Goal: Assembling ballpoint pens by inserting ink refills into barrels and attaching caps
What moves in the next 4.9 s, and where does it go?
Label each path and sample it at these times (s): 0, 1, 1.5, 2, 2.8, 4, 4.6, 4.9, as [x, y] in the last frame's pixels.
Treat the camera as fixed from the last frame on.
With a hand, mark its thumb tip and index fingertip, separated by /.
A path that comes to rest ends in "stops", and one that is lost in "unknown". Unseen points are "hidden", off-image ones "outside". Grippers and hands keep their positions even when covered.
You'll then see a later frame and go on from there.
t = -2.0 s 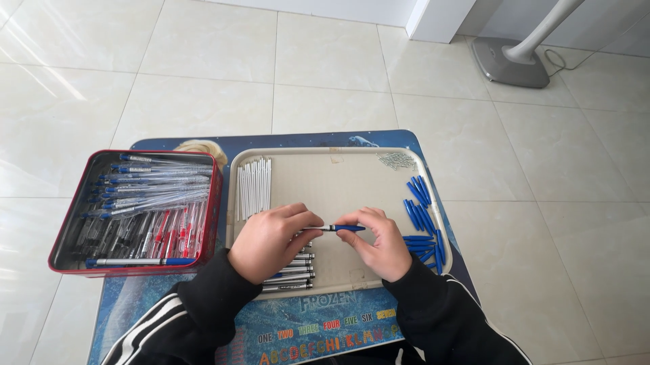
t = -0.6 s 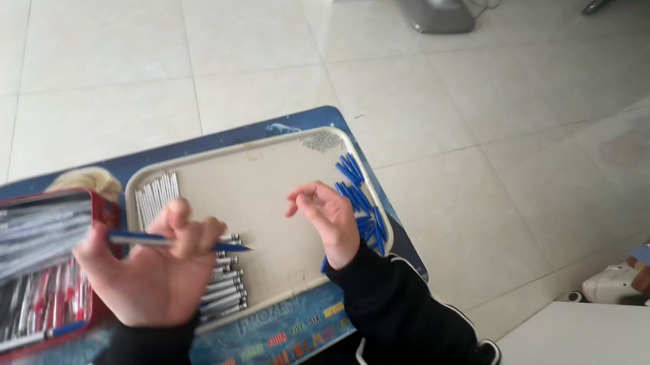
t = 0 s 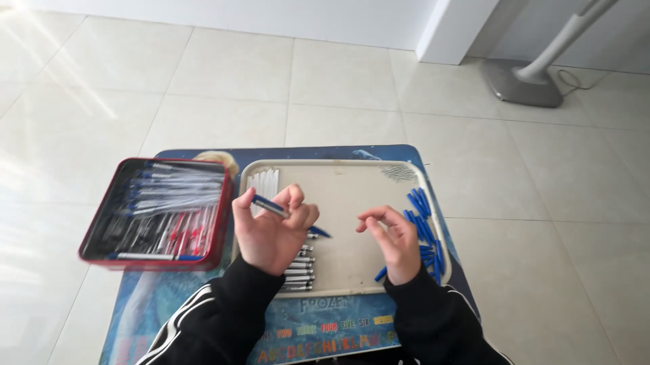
white and blue ballpoint pen: [289, 216] [124, 205] [150, 241] [160, 257] [154, 252] stops
left hand: [243, 191]/[292, 204] [82, 180]/[138, 192] [144, 228]/[129, 231] [146, 237]/[139, 241] [286, 193]/[283, 196] [281, 196]/[278, 206] [282, 204]/[282, 215] [285, 204]/[285, 215]
right hand: [369, 219]/[359, 221] [352, 307]/[364, 308] unknown

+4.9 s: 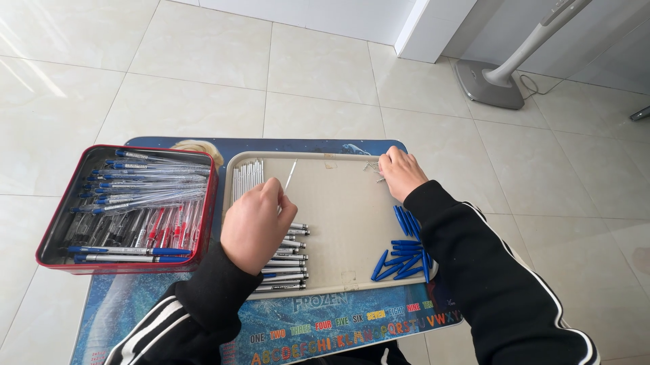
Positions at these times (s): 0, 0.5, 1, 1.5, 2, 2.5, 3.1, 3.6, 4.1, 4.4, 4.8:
thin white ink refill: [287, 182] [347, 226] [363, 234] [361, 233] [356, 229] [354, 229] [357, 230] [347, 233] [324, 198] [327, 203] [329, 204]
small metal spring: hidden [377, 194] [382, 211] [374, 217] [369, 214] [367, 214] [372, 220] hidden hidden hidden hidden
blue pen tip cap: hidden hidden hidden hidden hidden [411, 189] [395, 214] [372, 230] [345, 200] [345, 202] [348, 205]
white pen barrel with blue clicker: [291, 225] [291, 225] [291, 225] [291, 225] [291, 225] [291, 225] [291, 225] [291, 225] [291, 225] [287, 225] [279, 209]
left hand: [277, 198]/[278, 209] [339, 243]/[338, 247] [352, 254]/[352, 257] [351, 251]/[354, 255] [346, 247]/[348, 250] [344, 247]/[347, 249] [339, 243]/[344, 246] [327, 234]/[332, 238] [284, 211]/[285, 207] [290, 224]/[288, 222] [282, 211]/[278, 207]
right hand: [385, 172]/[386, 174] [383, 199]/[375, 197] [389, 208]/[380, 204] [377, 224]/[370, 221] [418, 195]/[418, 192] [409, 193]/[412, 190] [392, 217]/[387, 211] [368, 232]/[363, 229] [339, 203]/[333, 197] [343, 205]/[336, 200] [345, 207]/[338, 203]

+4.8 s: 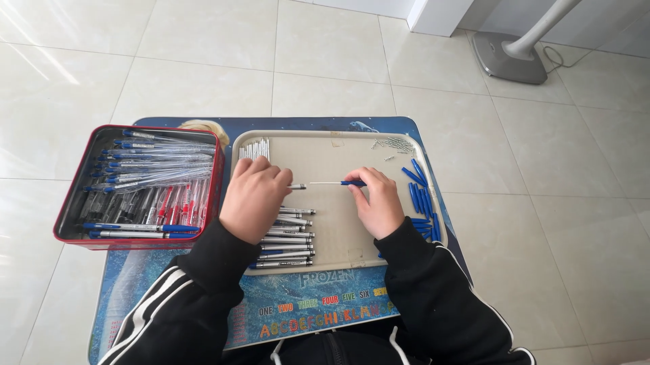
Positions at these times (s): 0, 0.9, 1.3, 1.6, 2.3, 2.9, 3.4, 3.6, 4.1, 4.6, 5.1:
blue pen tip cap: [354, 184] [347, 192] [344, 186] [345, 188] [346, 187] [345, 196] [327, 224] [327, 222] [333, 206] [330, 209] [324, 209]
white pen barrel with blue clicker: [282, 187] [302, 191] [298, 187] [300, 188] [300, 188] [306, 176] [289, 193] [288, 192] [296, 182] [289, 185] [289, 189]
left hand: [288, 190]/[284, 186] [311, 194]/[308, 191] [309, 187]/[307, 185] [309, 188]/[309, 186] [311, 188]/[310, 188] [294, 168]/[299, 149] [267, 160]/[303, 172] [263, 158]/[303, 170] [266, 158]/[298, 161] [298, 181]/[289, 174] [262, 162]/[300, 173]
right hand: [352, 186]/[345, 181] [333, 189]/[329, 180] [338, 184]/[335, 185] [338, 184]/[333, 187] [332, 189]/[329, 187] [337, 182]/[333, 210] [324, 213]/[311, 221] [324, 213]/[311, 218] [334, 199]/[321, 199] [330, 203]/[320, 201] [325, 210]/[317, 204]

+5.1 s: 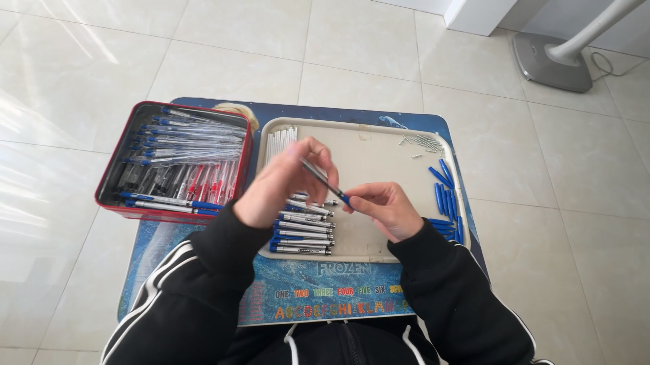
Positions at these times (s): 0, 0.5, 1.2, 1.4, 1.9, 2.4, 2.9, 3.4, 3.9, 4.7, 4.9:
blue pen tip cap: [348, 202] [291, 196] [214, 200] stops
white pen barrel with blue clicker: [319, 177] [250, 184] [170, 195] [168, 195] stops
thin white ink refill: hidden hidden hidden hidden hidden [309, 143] [331, 187] [361, 245] [349, 225] [324, 185] [329, 174]
left hand: [294, 148]/[329, 162] [251, 187]/[255, 187] [183, 192]/[192, 194] [244, 167]/[244, 171] [299, 157]/[296, 160] [300, 162]/[298, 167] [308, 169]/[306, 177] [313, 171]/[315, 186] [338, 186]/[351, 172] [332, 157]/[345, 163] [335, 159]/[350, 168]
right hand: [348, 203]/[341, 197] [339, 209]/[331, 200] [362, 191]/[353, 192] [375, 178]/[366, 178] [373, 175]/[366, 178] [372, 176]/[364, 180] [427, 161]/[421, 155] [372, 240]/[372, 234] [378, 212]/[376, 212] [418, 156]/[414, 154] [416, 160]/[415, 159]

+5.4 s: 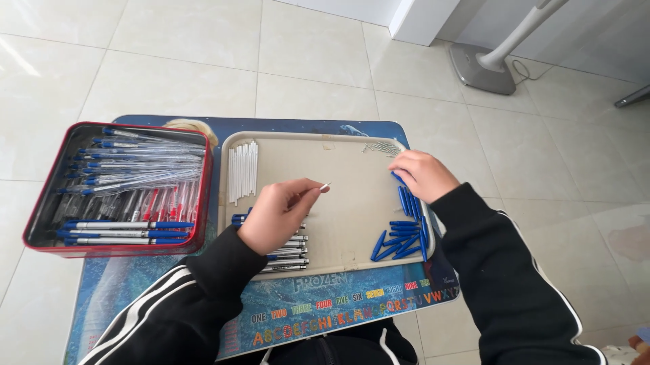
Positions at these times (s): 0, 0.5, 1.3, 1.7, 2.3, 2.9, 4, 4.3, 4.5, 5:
thin white ink refill: [309, 195] [316, 198] [326, 219] [329, 222] [325, 225] [314, 219] [326, 180] [321, 180] [323, 185] [320, 186]
small metal spring: hidden hidden [370, 219] [356, 221] [346, 225] [334, 218] hidden hidden hidden hidden
blue pen tip cap: hidden hidden hidden hidden hidden [363, 230] [341, 188] stops
white pen barrel with blue clicker: [282, 214] [282, 214] [282, 214] [282, 214] [282, 214] [282, 214] [282, 214] [284, 210] [290, 201] [277, 182]
left hand: [315, 193]/[326, 193] [318, 198]/[329, 196] [337, 218]/[346, 216] [339, 222]/[346, 221] [339, 225]/[343, 224] [326, 219]/[329, 218] [287, 180]/[289, 176] [299, 214]/[295, 209] [299, 206]/[298, 202] [286, 185]/[288, 181]
right hand: [394, 174]/[391, 175] [407, 219]/[405, 218] [379, 218]/[373, 219] [368, 220]/[360, 221] [365, 233]/[353, 219] [367, 235]/[361, 230] [339, 191]/[335, 185] stops

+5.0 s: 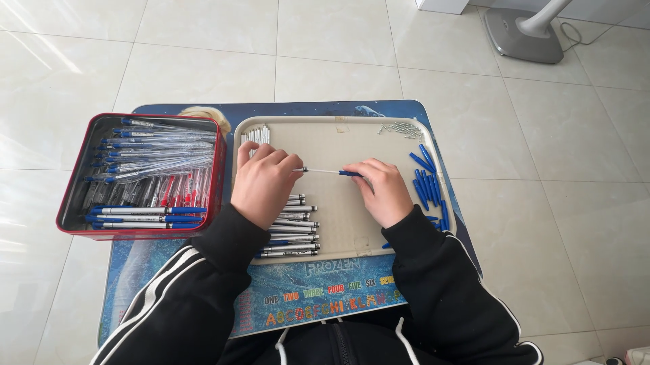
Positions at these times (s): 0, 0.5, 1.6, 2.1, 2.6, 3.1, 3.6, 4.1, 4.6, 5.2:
blue pen tip cap: [352, 173] [338, 185] [347, 181] [359, 175] [317, 200] [308, 190] [262, 142] [167, 212] [182, 214] [182, 214]
white pen barrel with blue clicker: [281, 168] [297, 182] [299, 182] [318, 151] [272, 172] [255, 165] [198, 143] [86, 205] [129, 211] [129, 211]
left hand: [297, 171]/[299, 167] [319, 184]/[318, 183] [322, 181]/[320, 180] [293, 152]/[288, 121] [241, 150]/[295, 159] [213, 145]/[280, 144] [168, 124]/[230, 137] [68, 187]/[78, 197] [137, 189]/[130, 193] [267, 158]/[269, 158]
right hand: [356, 176]/[342, 168] [336, 185]/[325, 177] [334, 183]/[332, 183] [350, 170]/[336, 175] [337, 186]/[329, 173] [345, 178]/[337, 166] [348, 178]/[340, 165] [347, 181]/[341, 170] stops

